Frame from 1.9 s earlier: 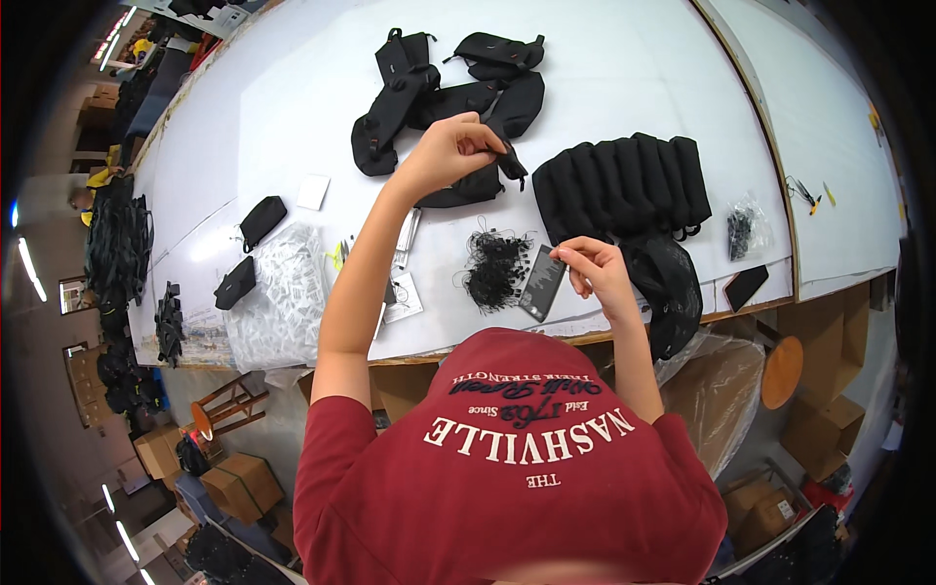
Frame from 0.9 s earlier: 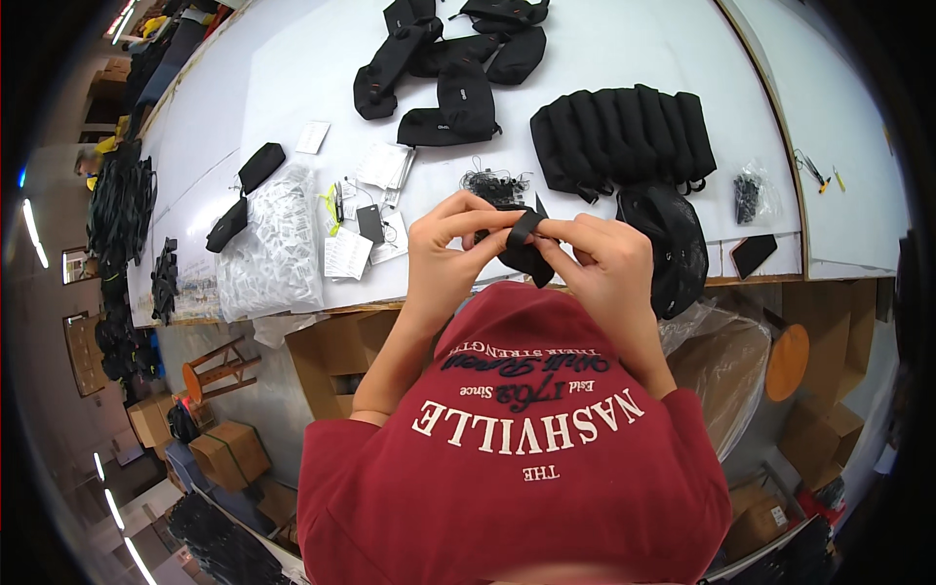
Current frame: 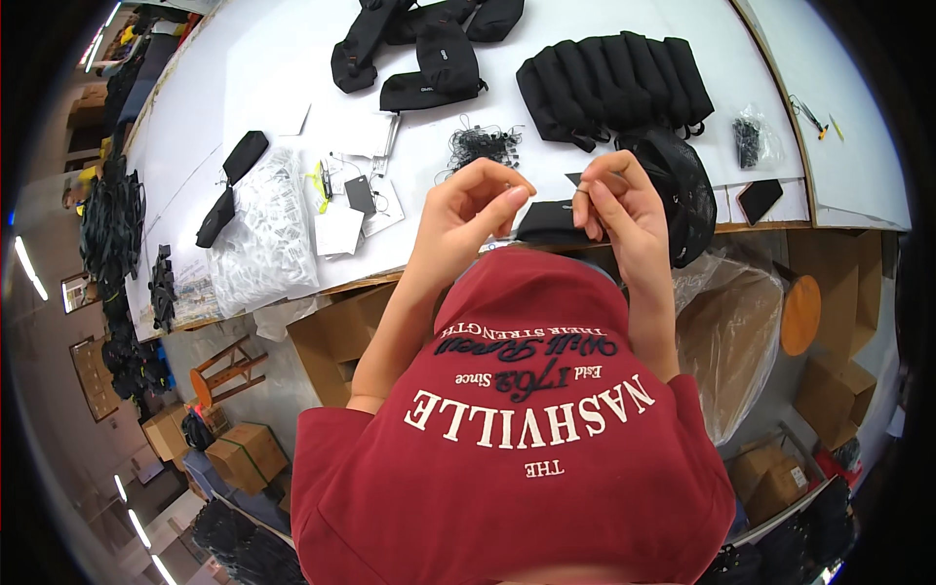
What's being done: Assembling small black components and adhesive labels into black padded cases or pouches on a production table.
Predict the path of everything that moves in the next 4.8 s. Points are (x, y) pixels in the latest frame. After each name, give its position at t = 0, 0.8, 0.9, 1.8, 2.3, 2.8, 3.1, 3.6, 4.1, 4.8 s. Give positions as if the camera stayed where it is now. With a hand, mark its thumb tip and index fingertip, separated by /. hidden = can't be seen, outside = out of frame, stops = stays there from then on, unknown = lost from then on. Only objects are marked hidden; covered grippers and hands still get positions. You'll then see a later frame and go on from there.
black zippered pouch: (551, 224) (600, 230) (598, 224) (564, 202) (547, 193) (525, 198) (560, 231) (556, 229) stops
black hang tag with string: (576, 181) (622, 172) (627, 173) (604, 182) (587, 190) (609, 192) (627, 236) (608, 274) (578, 270) (593, 197)
left hand: (523, 194)/(526, 193) (566, 233)/(595, 208) (563, 220)/(589, 200) (539, 189)/(538, 176) (514, 166)/(539, 149) (562, 181)/(574, 158) (570, 226)/(597, 220) (566, 223)/(575, 221) (537, 212)/(551, 205) (533, 184)/(530, 190)
right hand: (594, 185)/(586, 180) (687, 177)/(672, 167) (686, 175)/(670, 164) (574, 207)/(580, 189) (621, 167)/(603, 159) (686, 142)/(645, 163) (634, 121)/(608, 158) (641, 97)/(619, 118) (583, 219)/(584, 206) (543, 227)/(545, 220)

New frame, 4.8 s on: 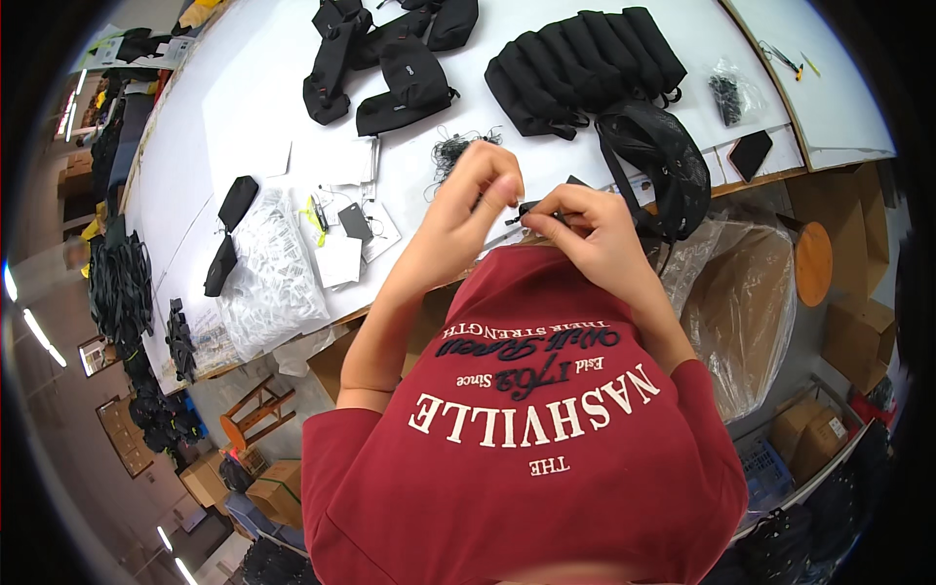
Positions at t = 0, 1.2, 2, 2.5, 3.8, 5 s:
black zippered pouch: (538, 222) (551, 239) (535, 233) (520, 223) (519, 228) (398, 317)
black hang tag with string: (576, 186) (554, 196) hidden hidden (500, 146) hidden
left hand: (512, 185)/(511, 191) (545, 222)/(541, 235) (517, 202)/(518, 192) (530, 236)/(532, 218) (497, 254)/(485, 250) (273, 274)/(267, 265)
right hand: (531, 225)/(533, 218) (563, 216)/(562, 189) (565, 230)/(565, 206) (561, 254)/(549, 218) (510, 178)/(509, 123) (395, 304)/(368, 297)

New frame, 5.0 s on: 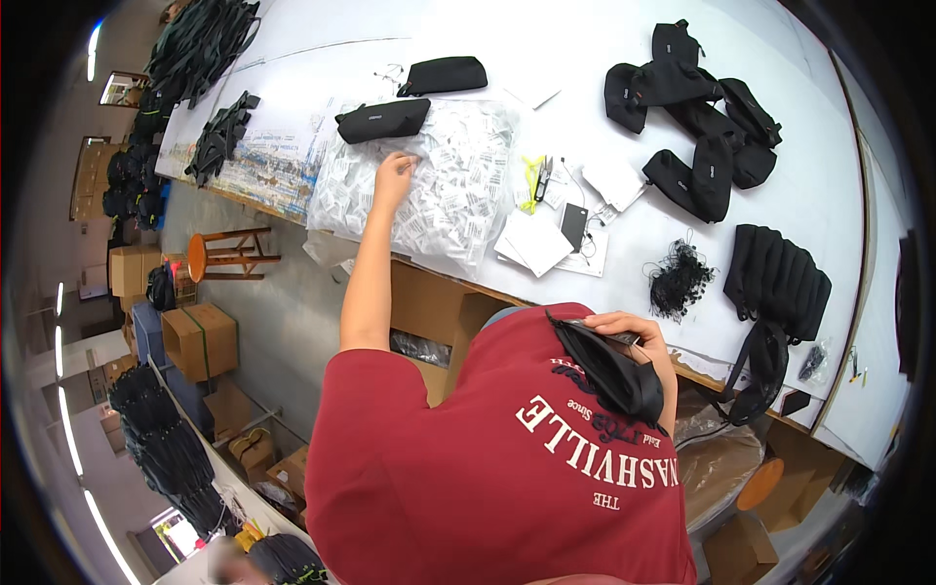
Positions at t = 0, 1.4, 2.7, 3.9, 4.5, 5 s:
black zippered pouch: (611, 369) (578, 359) (638, 342) (641, 320) (641, 309) (636, 304)
handful of small white packets: hidden (430, 151) (638, 285) stops
left hand: (415, 168)/(413, 153) (440, 147)/(437, 155) (602, 333)/(613, 315) (615, 313)/(615, 299) (603, 235)/(599, 217) (585, 201)/(585, 194)
right hand: (611, 353)/(598, 330) (579, 331)/(561, 315) (655, 312)/(649, 298) (689, 304)/(696, 290) (664, 322)/(661, 324) (636, 330)/(649, 319)

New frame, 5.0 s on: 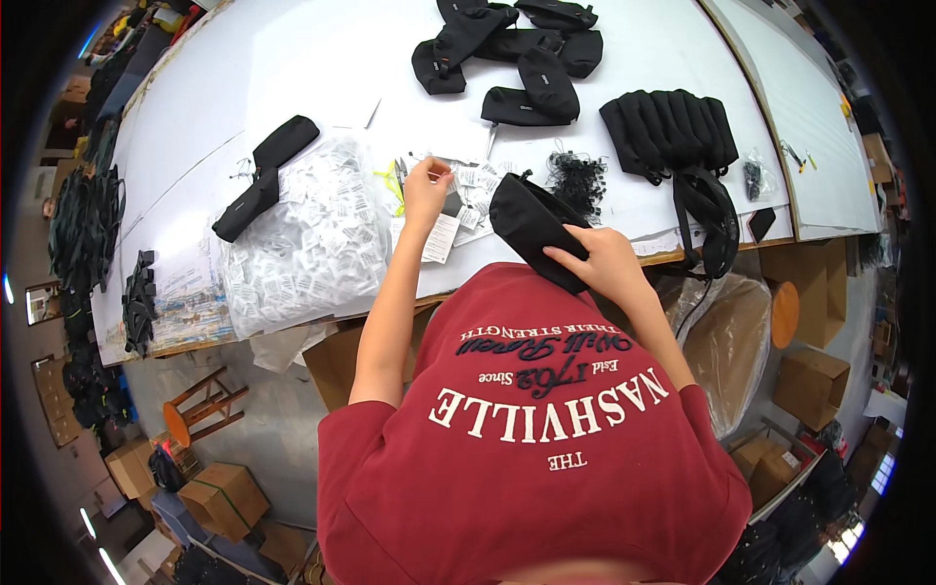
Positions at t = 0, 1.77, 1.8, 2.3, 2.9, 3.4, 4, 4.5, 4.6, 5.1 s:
black zippered pouch: (537, 230) (423, 207) (420, 208) (422, 216) (494, 224) (453, 214) (471, 196) (513, 244) (516, 250) (688, 150)
left hand: (449, 178)/(446, 172) (392, 209)/(402, 186) (384, 212)/(394, 191) (387, 212)/(399, 193) (481, 200)/(487, 183) (424, 175)/(449, 172) (438, 184)/(463, 171) (462, 258)/(457, 216) (465, 263)/(469, 238) (525, 219)/(521, 209)
right hand: (551, 251)/(559, 235) (556, 205)/(541, 187) (563, 201)/(549, 185) (539, 230)/(543, 226) (530, 159)/(533, 133) (525, 248)/(517, 241) (521, 242)/(492, 210) (561, 235)/(556, 196) (564, 245)/(559, 217) (713, 180)/(716, 161)

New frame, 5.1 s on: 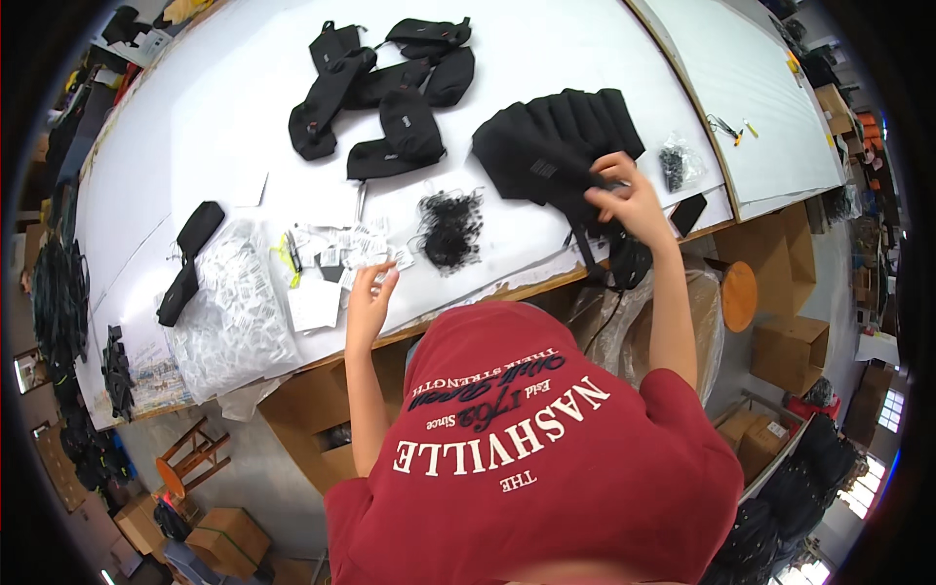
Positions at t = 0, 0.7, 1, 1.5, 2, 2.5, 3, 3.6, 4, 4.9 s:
black zippered pouch: (553, 170) (628, 129) (635, 123) stops
black zippered pouch: (411, 124) (411, 124) (411, 124) (411, 124) (411, 124) (411, 124) (411, 124) (411, 124) (417, 139) (508, 217)
black and white hang tag: (313, 304) (313, 304) (313, 304) (313, 304) (304, 288) (420, 262) (422, 263) (478, 251) (476, 179) (523, 238)
thin black tag string: hidden (427, 269) (430, 256) (439, 224) (468, 196) (441, 233) (444, 235) (461, 218) (483, 188) hidden
left hand: (396, 276)/(394, 264) (432, 271)/(427, 273) (433, 260)/(428, 260) (369, 277)/(328, 257) (323, 295)/(280, 280) (428, 257)/(422, 238) (432, 266)/(429, 241) (449, 217)/(451, 222) (415, 91)/(396, 84) (503, 216)/(503, 205)
right hand: (592, 196)/(596, 172) (643, 161)/(649, 132) (534, 208)/(524, 190) (457, 222)/(450, 224) (479, 185)/(474, 195) (445, 249)/(450, 244) (455, 241)/(457, 234) (468, 224)/(473, 225) (485, 185)/(486, 195) (525, 218)/(521, 213)

